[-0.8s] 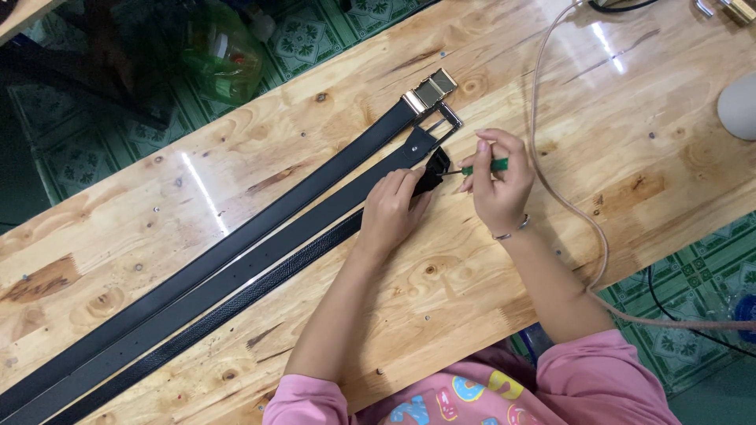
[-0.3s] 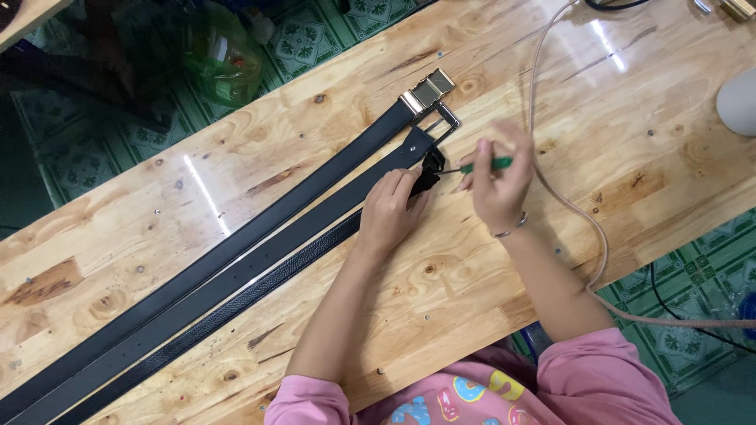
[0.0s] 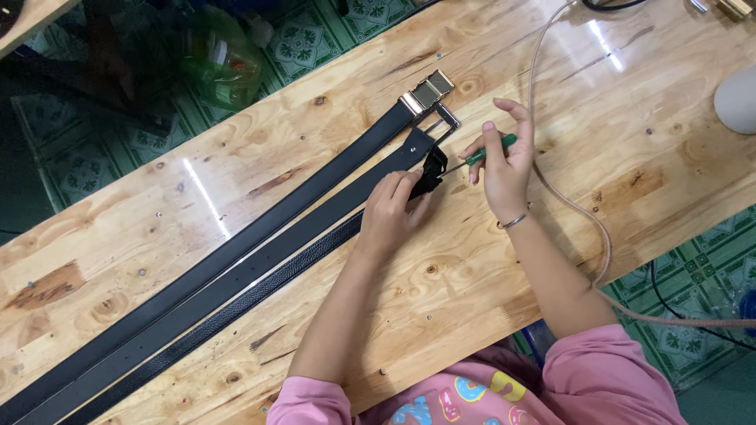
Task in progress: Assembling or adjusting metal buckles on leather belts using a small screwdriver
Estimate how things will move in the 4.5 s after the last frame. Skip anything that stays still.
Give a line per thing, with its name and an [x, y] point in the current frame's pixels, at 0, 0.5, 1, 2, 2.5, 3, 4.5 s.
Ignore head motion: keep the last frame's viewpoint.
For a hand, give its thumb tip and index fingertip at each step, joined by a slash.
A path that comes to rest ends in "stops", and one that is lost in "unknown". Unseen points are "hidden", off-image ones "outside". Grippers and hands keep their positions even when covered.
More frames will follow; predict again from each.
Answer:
small green-handled screwdriver: [482, 153] [475, 153] [463, 179] [491, 124] [490, 123] [492, 123] [485, 119]
right hand: [492, 125]/[501, 105] [488, 126]/[478, 127] [447, 173]/[444, 169] [515, 102]/[499, 104] [512, 101]/[497, 104] [516, 100]/[501, 103] [504, 105]/[492, 107]

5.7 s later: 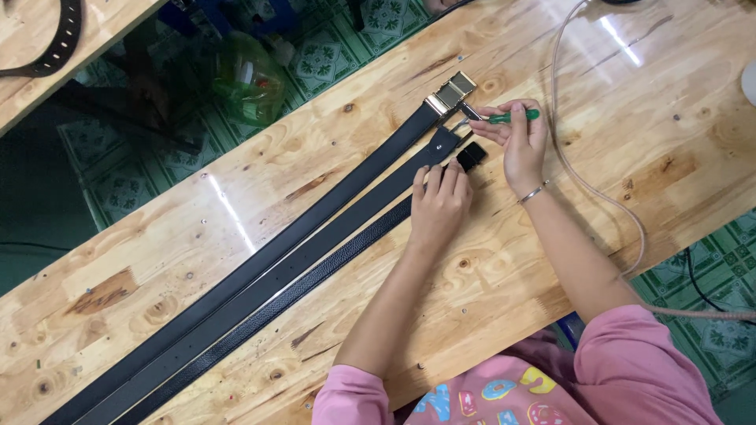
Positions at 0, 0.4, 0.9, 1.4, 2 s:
left hand: [464, 178]/[458, 167] [484, 177]/[451, 140] [477, 176]/[447, 143] stops

